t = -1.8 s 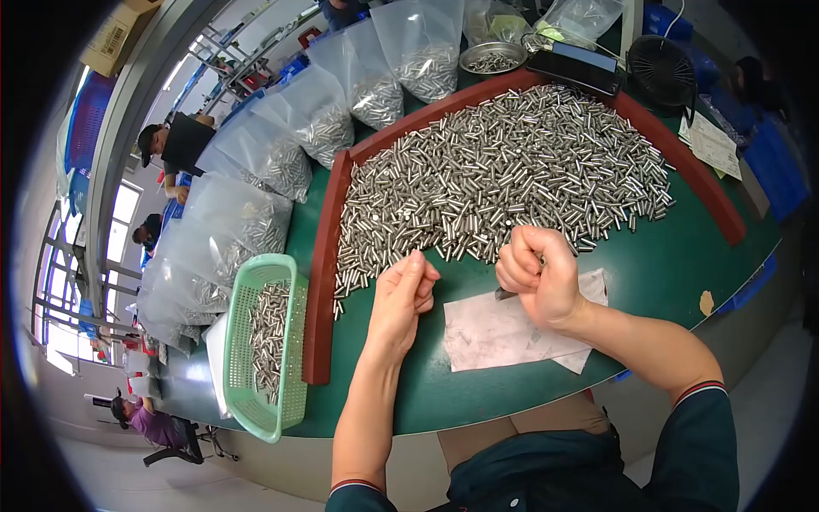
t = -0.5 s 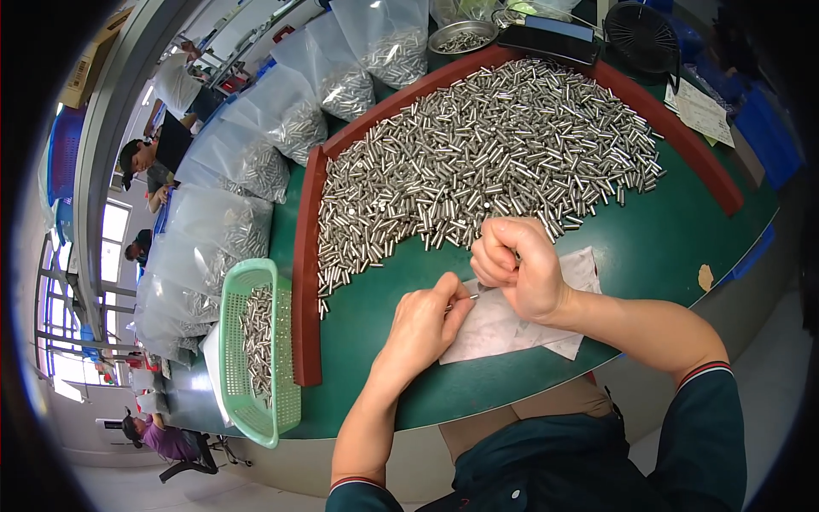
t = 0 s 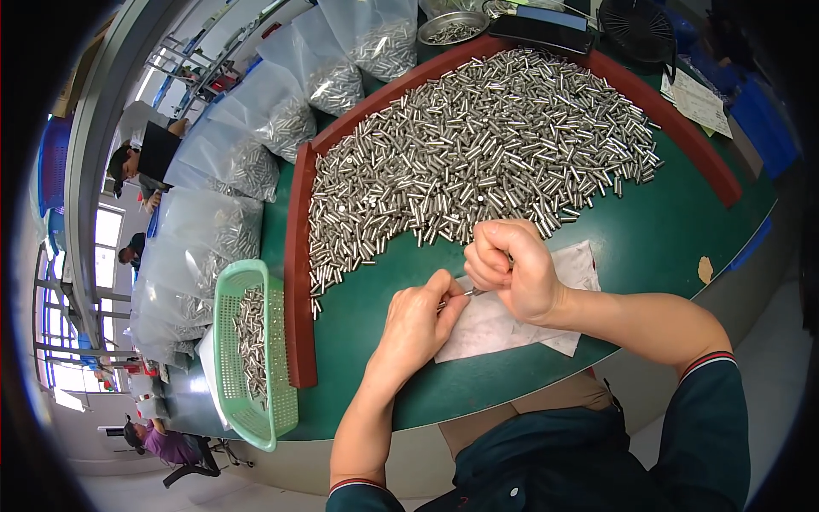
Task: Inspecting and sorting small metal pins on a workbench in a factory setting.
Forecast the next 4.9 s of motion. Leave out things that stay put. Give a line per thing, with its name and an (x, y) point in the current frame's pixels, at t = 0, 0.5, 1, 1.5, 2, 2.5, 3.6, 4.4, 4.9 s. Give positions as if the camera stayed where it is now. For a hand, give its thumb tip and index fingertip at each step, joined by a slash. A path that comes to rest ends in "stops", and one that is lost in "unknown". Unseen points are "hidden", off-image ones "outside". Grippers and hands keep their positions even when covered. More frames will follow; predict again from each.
small metal hand tool: hidden hidden hidden hidden hidden (487, 284) (488, 283) (494, 270) (498, 262)
small steel pin: (461, 296) (461, 298) (446, 297) (377, 277) hidden hidden hidden hidden hidden
small steel pin: hidden hidden hidden hidden hidden (420, 252) (463, 296) (460, 290) (458, 286)
left hand: (458, 300)/(448, 298) (459, 300)/(449, 298) (460, 295)/(450, 295) (359, 251)/(382, 256) (302, 258)/(291, 239) (418, 259)/(413, 250) (456, 302)/(450, 301) (459, 298)/(451, 298) (454, 291)/(449, 287)

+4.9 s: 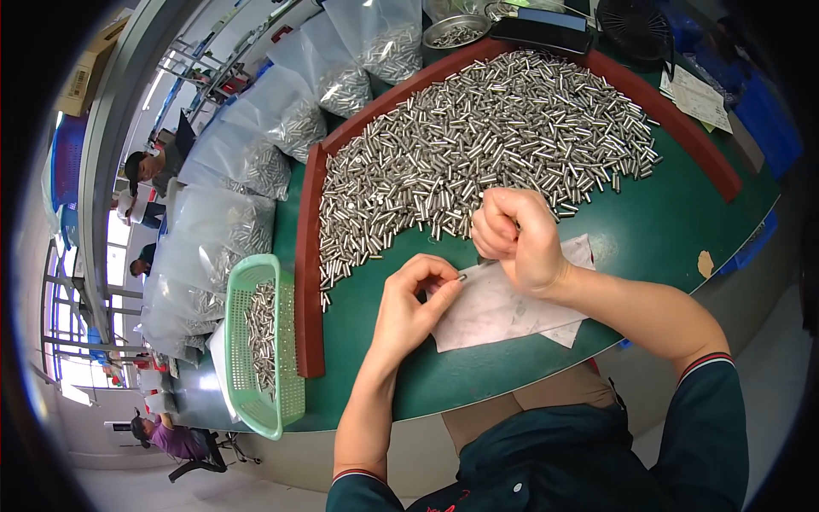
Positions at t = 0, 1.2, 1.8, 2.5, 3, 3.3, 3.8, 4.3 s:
small metal hand tool: (494, 252) (505, 239) (515, 224) hidden hidden hidden hidden hidden
left hand: (455, 283)/(450, 279) (437, 283)/(439, 271) (423, 281)/(417, 274) (383, 301)/(380, 301) (322, 494)/(320, 492) (265, 466)/(259, 458) (398, 359)/(385, 339) (478, 326)/(472, 299)
right hand: (495, 193)/(513, 235) (501, 180)/(522, 224) (516, 165)/(529, 213) (520, 205)/(524, 207) (528, 215)/(537, 215) (522, 231)/(533, 224) (521, 210)/(526, 219) (559, 163)/(548, 189)

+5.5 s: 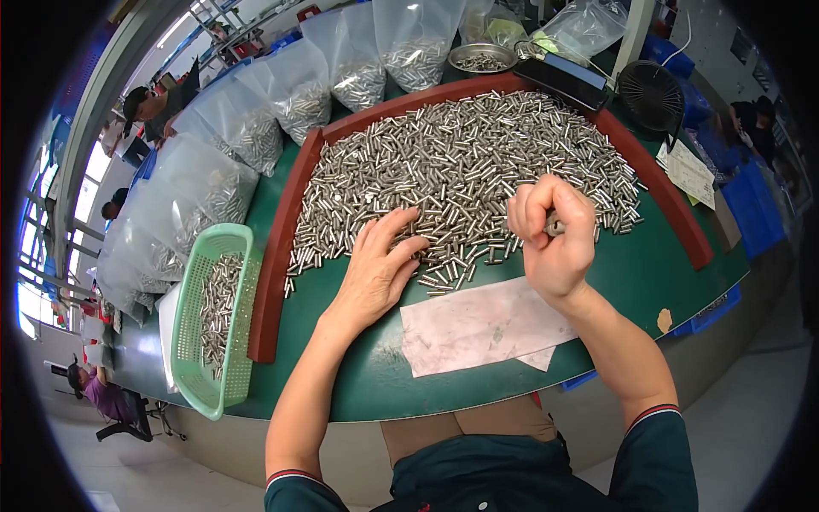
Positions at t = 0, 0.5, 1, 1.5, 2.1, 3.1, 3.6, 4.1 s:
small metal hand tool: (552, 227) (506, 272) (496, 275) (470, 294) (465, 297) (458, 305) stops
small steel pin: hidden (433, 294) (437, 292) (436, 310) (436, 310) (389, 262) (390, 260) (380, 252)
left hand: (409, 262)/(418, 244) (416, 295)/(414, 286) (424, 300)/(421, 296) (422, 315)/(416, 313) (421, 315)/(416, 314) (377, 265)/(382, 258) (381, 258)/(394, 254) (367, 251)/(389, 252)
right hand: (553, 191)/(537, 231) (501, 244)/(497, 282) (490, 238)/(490, 284) (480, 239)/(485, 287) (469, 250)/(482, 294) (466, 260)/(481, 298) stops

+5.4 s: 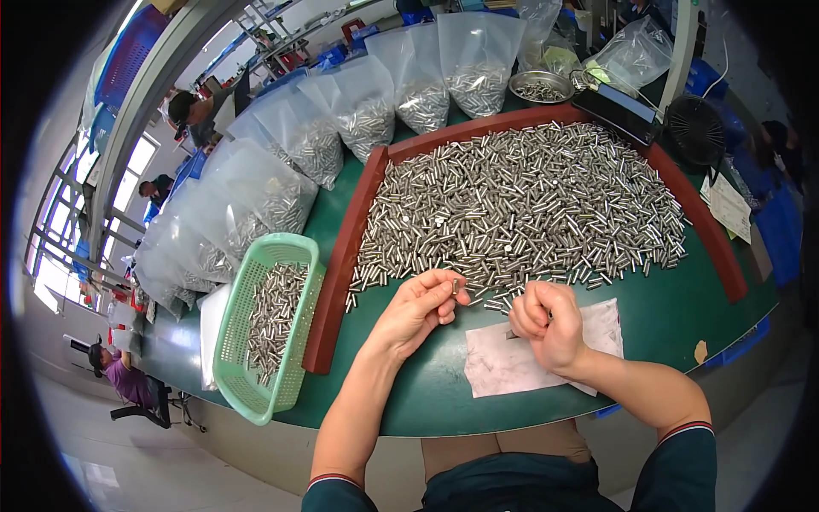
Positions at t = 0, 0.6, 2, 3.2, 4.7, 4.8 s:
small metal hand tool: (522, 330) (522, 330) (653, 340) (749, 405) (547, 266) (547, 267)
small steel pin: (456, 287) (460, 285) (483, 299) hidden (459, 290) (459, 293)
left hand: (449, 284)/(458, 282) (453, 286)/(461, 281) (469, 299)/(483, 290) (391, 256)/(401, 267) (452, 290)/(464, 284) (454, 291)/(464, 286)
right hand: (535, 287)/(544, 323) (536, 286)/(545, 322) (612, 303)/(613, 295) unknown

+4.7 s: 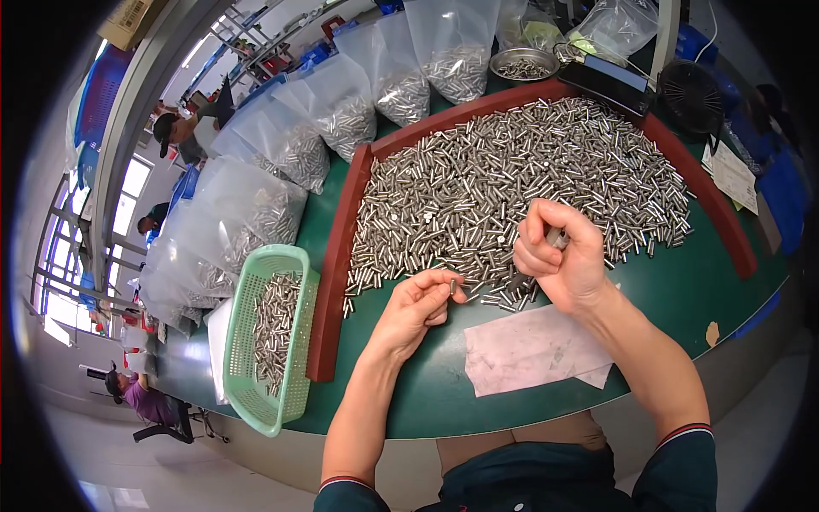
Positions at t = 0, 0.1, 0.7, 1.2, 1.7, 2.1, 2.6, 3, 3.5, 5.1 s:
small metal hand tool: (540, 257) (540, 259) (535, 311) (528, 320) (527, 321) (527, 322) (523, 327) (520, 331) (517, 326) hidden
small steel pin: (453, 287) (453, 290) (499, 334) (499, 333) (499, 333) (500, 333) (477, 309) (456, 288) hidden hidden
left hand: (446, 287)/(457, 279) (447, 288)/(458, 282) (492, 337)/(483, 337) (491, 338)/(481, 338) (491, 339)/(482, 337) (491, 339)/(482, 338) (493, 334)/(483, 335) (445, 289)/(452, 288) (419, 273)/(424, 283) (435, 298)/(431, 299)
right hand: (542, 205)/(540, 240) (543, 207)/(540, 242) (540, 249)/(548, 302) (534, 263)/(545, 309) (532, 266)/(546, 312) (531, 268)/(546, 313) (515, 283)/(530, 323) (523, 280)/(541, 320) (525, 273)/(542, 314) unknown

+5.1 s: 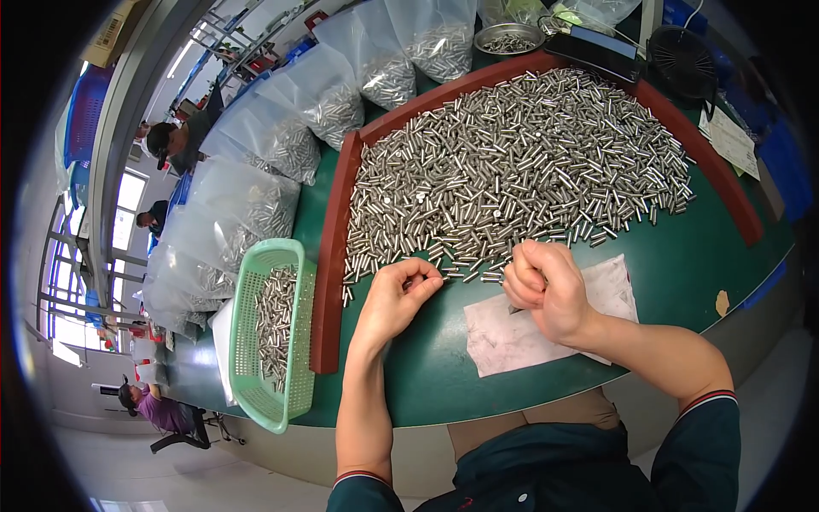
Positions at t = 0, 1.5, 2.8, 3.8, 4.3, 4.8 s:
small steel pin: (445, 279) (413, 256) (431, 259) (501, 313) stops
left hand: (434, 281)/(431, 282) (402, 254)/(422, 251) (423, 259)/(431, 255) (494, 318)/(484, 318) stops

